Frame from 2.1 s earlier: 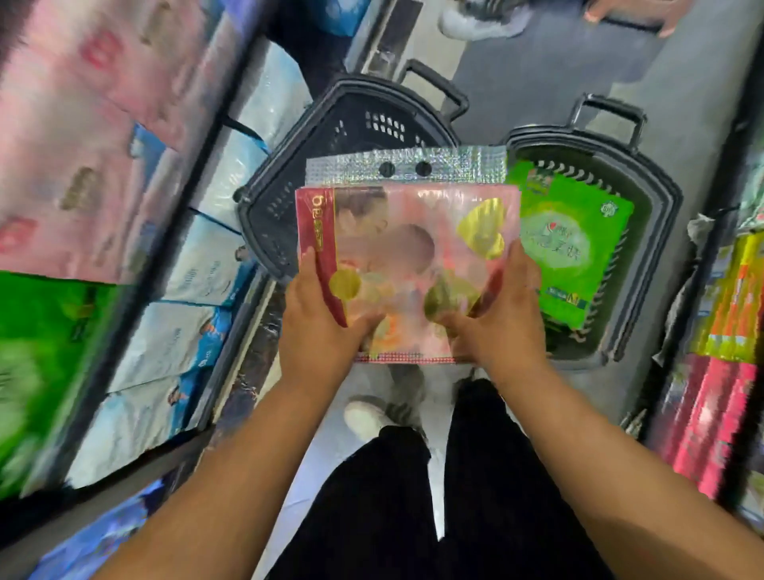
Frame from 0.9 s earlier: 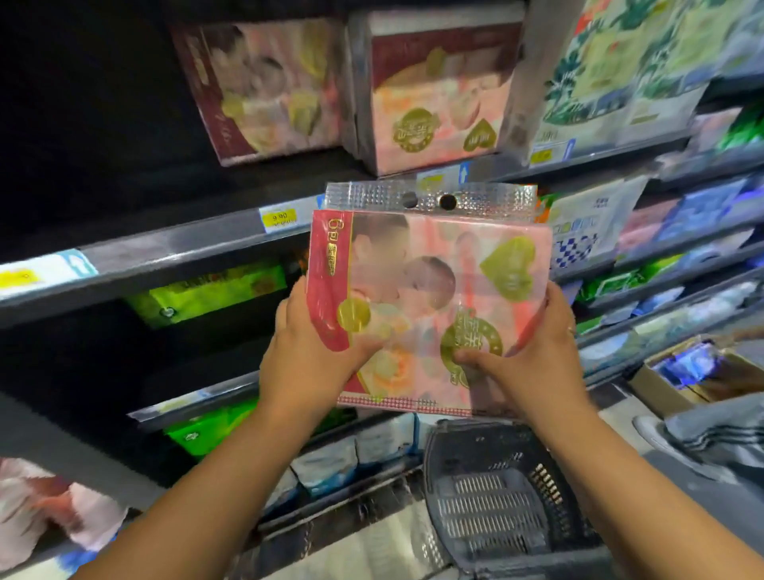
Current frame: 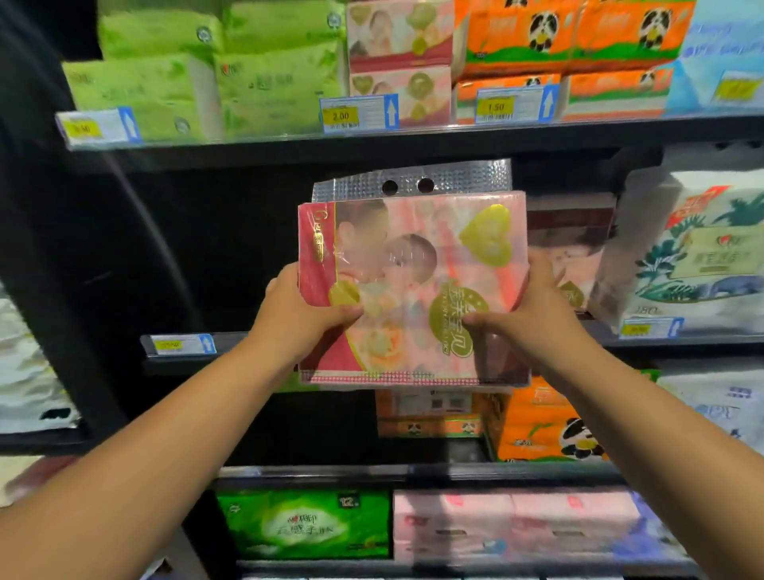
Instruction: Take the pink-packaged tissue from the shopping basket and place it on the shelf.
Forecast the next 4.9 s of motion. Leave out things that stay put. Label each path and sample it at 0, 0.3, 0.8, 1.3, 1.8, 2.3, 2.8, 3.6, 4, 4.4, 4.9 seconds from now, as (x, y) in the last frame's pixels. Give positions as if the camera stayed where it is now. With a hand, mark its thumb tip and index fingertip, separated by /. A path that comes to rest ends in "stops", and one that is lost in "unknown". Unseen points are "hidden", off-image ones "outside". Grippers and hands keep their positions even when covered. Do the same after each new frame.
pink tissue pack with baby picture: (413, 291) (397, 270) (386, 264) (379, 276) (388, 269) (390, 262) (389, 264) (372, 264) (389, 255) stops
left hand: (372, 303)/(327, 261) (353, 281)/(313, 248) (338, 249)/(323, 233) (341, 271)/(313, 245) (346, 271)/(317, 249) (346, 268)/(314, 250) (343, 269)/(312, 251) (331, 271)/(305, 253) (341, 278)/(324, 252) (339, 272)/(315, 235) (346, 288)/(320, 267)
right hand: (459, 316)/(503, 255) (431, 289)/(465, 235) (418, 254)/(449, 221) (415, 277)/(447, 243) (427, 283)/(434, 280) (405, 305)/(415, 289) (400, 311)/(414, 288) (394, 297)/(402, 281) (396, 307)/(407, 280) (392, 307)/(406, 284) (387, 307)/(402, 280)

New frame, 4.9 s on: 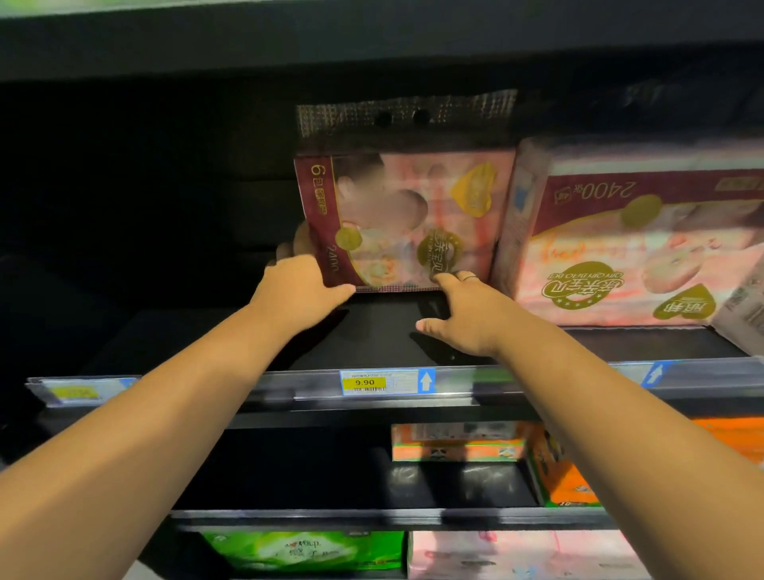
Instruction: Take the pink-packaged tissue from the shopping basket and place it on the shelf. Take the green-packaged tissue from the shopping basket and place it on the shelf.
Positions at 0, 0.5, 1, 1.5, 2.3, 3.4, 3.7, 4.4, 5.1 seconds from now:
pink tissue pack with baby picture: (406, 219) (421, 223) stops
left hand: (352, 290)/(312, 255) (495, 493)/(474, 397) outside outside outside outside outside outside outside
right hand: (415, 320)/(434, 274) (538, 493)/(552, 409) outside outside unknown

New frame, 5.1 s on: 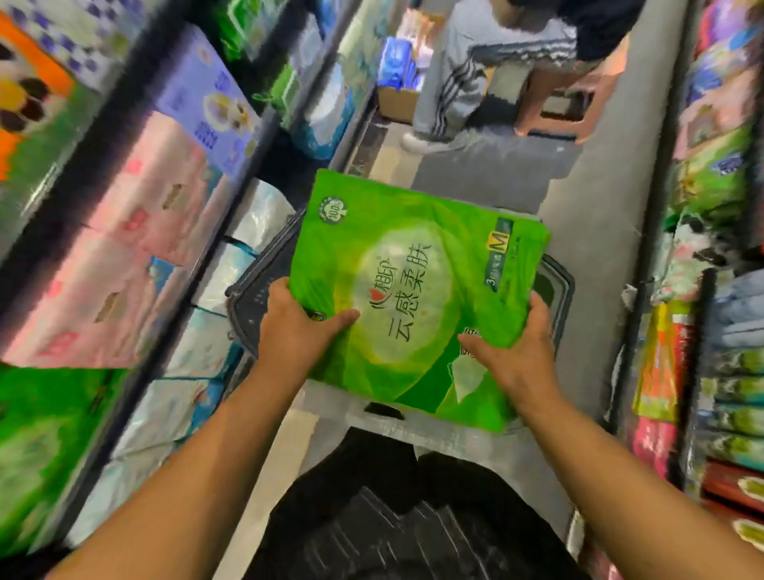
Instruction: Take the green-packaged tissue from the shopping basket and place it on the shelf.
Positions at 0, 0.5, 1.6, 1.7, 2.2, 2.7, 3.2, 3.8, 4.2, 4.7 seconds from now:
green tissue pack: (412, 299) (110, 469) hidden hidden hidden hidden hidden hidden hidden hidden
left hand: (350, 313)/(290, 285) (39, 556)/outside unknown
right hand: (452, 336)/(519, 285) (201, 460)/(236, 328) unknown

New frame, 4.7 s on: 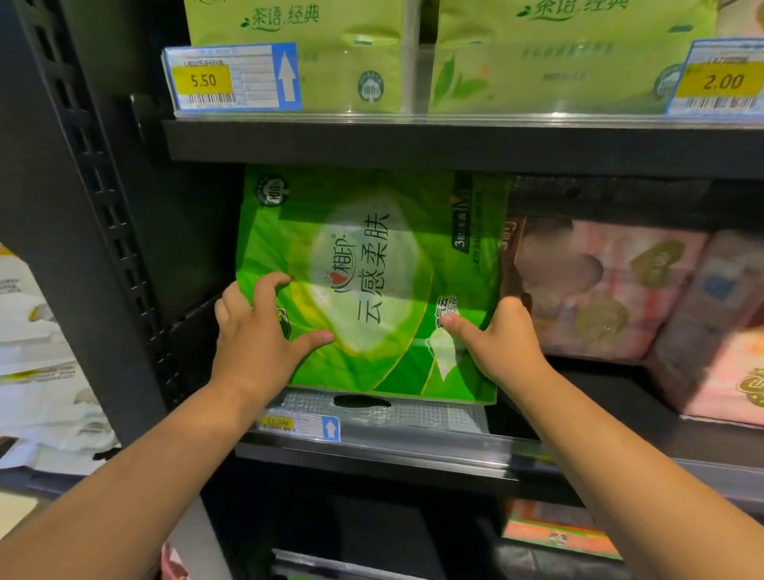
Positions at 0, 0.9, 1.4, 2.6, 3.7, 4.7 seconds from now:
green tissue pack: (372, 281) (371, 275) (363, 274) (374, 265) (384, 243) (385, 235)
left hand: (333, 331)/(284, 277) (395, 386)/(428, 291) (446, 394)/(483, 336) (365, 367)/(369, 295) (360, 323)/(376, 263) (344, 305)/(371, 260)
right hand: (438, 314)/(476, 322) (440, 350)/(472, 325) (505, 279)/(502, 269) (426, 352)/(432, 311) (420, 290)/(416, 287) (424, 291)/(415, 291)

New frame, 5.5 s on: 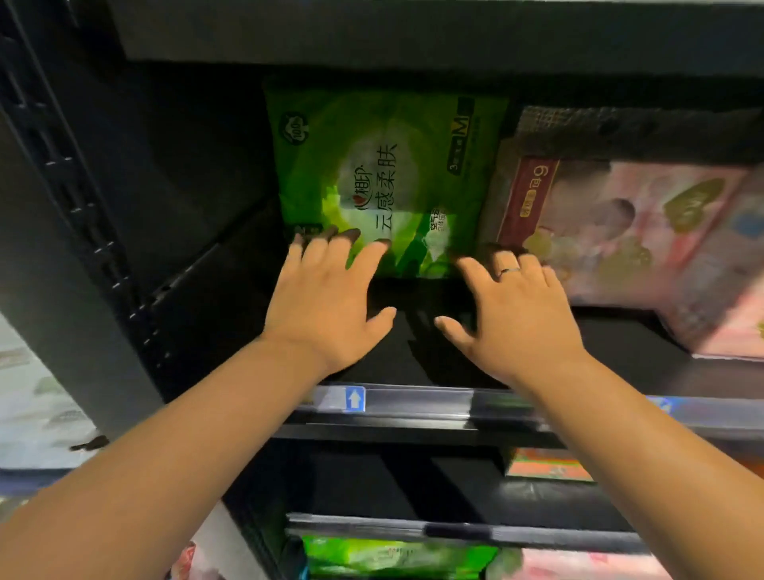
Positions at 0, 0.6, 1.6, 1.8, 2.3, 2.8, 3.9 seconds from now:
left hand: (400, 305)/(389, 234) outside/(582, 500) unknown
right hand: (437, 315)/(461, 259) outside/(697, 575) unknown

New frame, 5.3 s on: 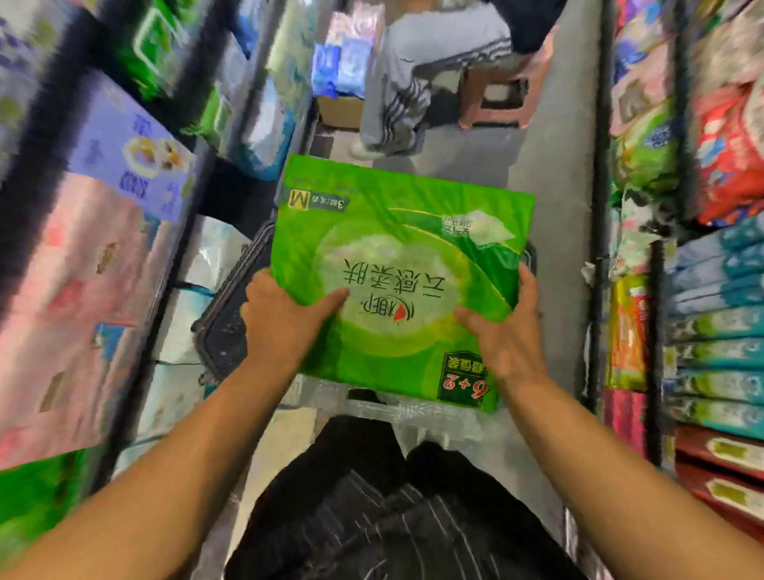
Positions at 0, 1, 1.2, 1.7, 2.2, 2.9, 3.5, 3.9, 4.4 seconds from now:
green tissue pack: (400, 281) outside outside hidden hidden hidden hidden hidden hidden
left hand: (345, 285)/(278, 269) outside unknown
right hand: (446, 302)/(510, 254) outside outside unknown

